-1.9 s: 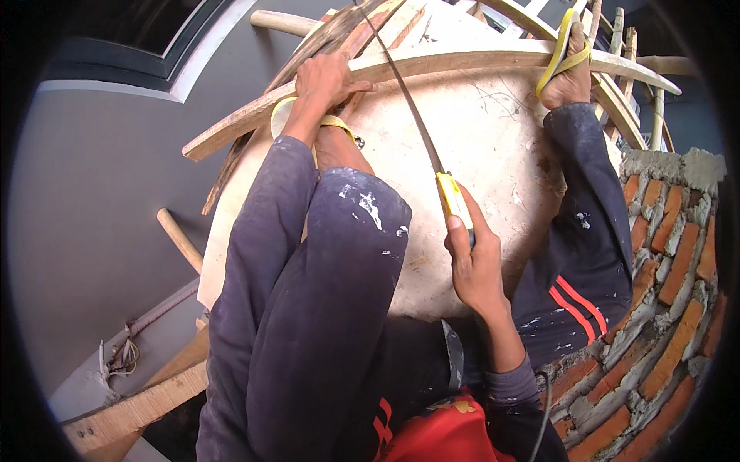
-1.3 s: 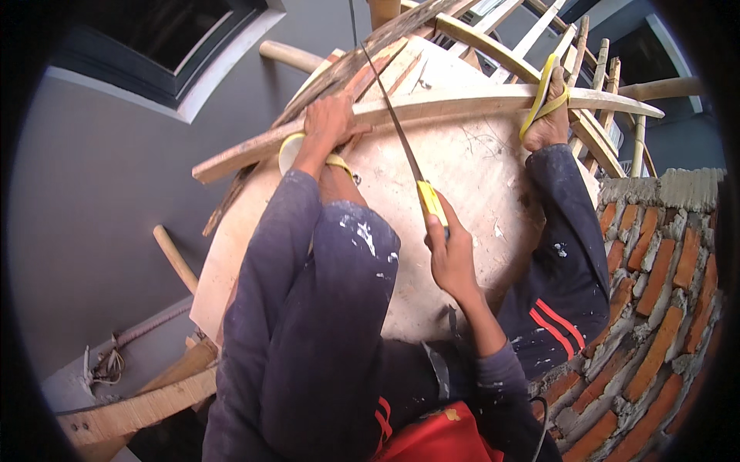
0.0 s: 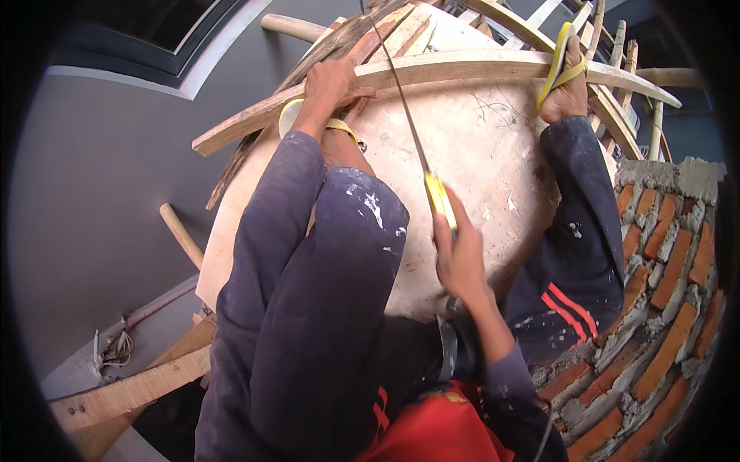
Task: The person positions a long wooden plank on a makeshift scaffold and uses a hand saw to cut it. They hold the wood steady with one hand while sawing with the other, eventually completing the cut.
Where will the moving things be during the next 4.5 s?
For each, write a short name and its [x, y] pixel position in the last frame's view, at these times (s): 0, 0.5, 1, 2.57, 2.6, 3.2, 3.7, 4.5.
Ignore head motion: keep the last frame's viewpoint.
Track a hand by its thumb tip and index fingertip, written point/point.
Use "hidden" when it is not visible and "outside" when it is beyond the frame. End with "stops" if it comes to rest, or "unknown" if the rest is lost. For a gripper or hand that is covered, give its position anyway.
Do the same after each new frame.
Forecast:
hand saw with yellow handle: [428, 173] [427, 180] [432, 194] [427, 167] [433, 189] [443, 200] [455, 223] [413, 113]
long pale wooden plank: [432, 67] [430, 69] [431, 70] [445, 89] [441, 90] [430, 79] [430, 79] [452, 77]
left hand: [375, 98]/[346, 74] [369, 96]/[340, 80] [368, 101]/[336, 76] [370, 124]/[355, 100] [365, 123]/[350, 98] [366, 110]/[341, 89] [365, 114]/[337, 97] [376, 115]/[347, 97]
right hand: [437, 206]/[442, 178] [430, 207]/[438, 178] [434, 226]/[440, 197] [444, 213]/[448, 183] [447, 234]/[453, 201] [455, 245]/[463, 208] [460, 257]/[465, 221] [428, 163]/[433, 141]

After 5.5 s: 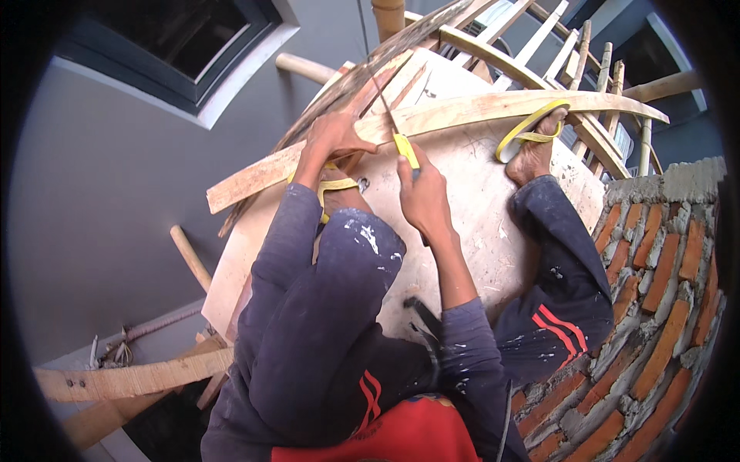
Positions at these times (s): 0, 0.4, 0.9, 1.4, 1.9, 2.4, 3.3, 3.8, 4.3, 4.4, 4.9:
hand saw with yellow handle: [397, 134] [402, 157] [433, 218] [400, 158] [401, 147] [396, 138] [435, 235] [428, 224] [418, 201] [443, 259] [419, 209]
left hand: [371, 151]/[345, 130] [359, 158]/[344, 121] [355, 156]/[346, 122] [358, 154]/[350, 119] [360, 157]/[350, 125] [360, 154]/[350, 124] [352, 155]/[343, 126] [349, 160]/[341, 127] [352, 155]/[344, 127] stops
right hand: [406, 166]/[415, 152] [412, 196]/[419, 173] [442, 260]/[448, 231] [407, 191]/[414, 169] [409, 186]/[415, 169] [404, 173]/[409, 160] [438, 272]/[448, 235] [432, 264]/[440, 228] [425, 251]/[435, 213] [445, 293]/[455, 252] [429, 255]/[439, 217]

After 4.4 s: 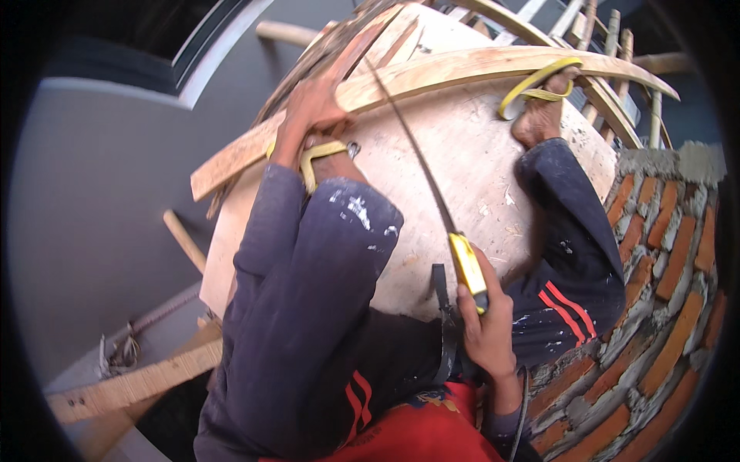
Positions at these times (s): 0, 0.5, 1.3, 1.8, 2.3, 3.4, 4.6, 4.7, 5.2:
hand saw with yellow handle: [453, 233] [426, 175] [429, 160] [443, 233] [450, 237] [401, 108] [429, 171] [428, 198] [436, 201]
long pale wooden plank: [425, 74] [431, 74] [433, 74] [424, 71] [423, 73] [440, 73] [457, 69] [436, 70] [431, 74]
right hand: [454, 272]/[466, 227] [437, 228]/[449, 186] [440, 214]/[452, 173] [447, 275]/[461, 228] [457, 281]/[468, 238] [405, 146]/[417, 122] [432, 214]/[440, 186] [439, 240]/[446, 209] [439, 235]/[447, 201]

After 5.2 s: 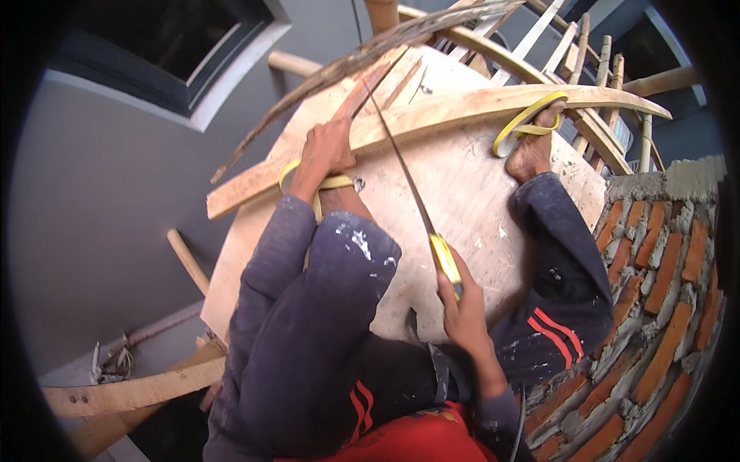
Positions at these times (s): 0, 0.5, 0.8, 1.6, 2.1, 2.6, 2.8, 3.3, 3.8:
hand saw with yellow handle: [432, 234] [420, 205] [410, 160] [423, 209] [422, 233] [402, 176] [400, 151] [451, 216] [437, 212]
long pale wooden plank: [430, 114] [438, 111] [451, 111] [444, 110] [445, 108] [485, 101] [508, 100] [475, 108] [438, 110]
left hand: [344, 151]/[344, 131] [346, 154]/[343, 133] [349, 150]/[349, 122] [346, 153]/[344, 131] [336, 146]/[334, 121] [352, 123]/[350, 113] [369, 116]/[367, 104] [375, 131]/[370, 106] [362, 142]/[359, 108]
right hand: [435, 265]/[443, 235] [429, 249]/[438, 221] [413, 202]/[423, 180] [427, 256]/[439, 224] [424, 280]/[437, 244] [427, 257]/[440, 225] [443, 252]/[457, 217] [450, 249]/[465, 218] [444, 258]/[461, 226]

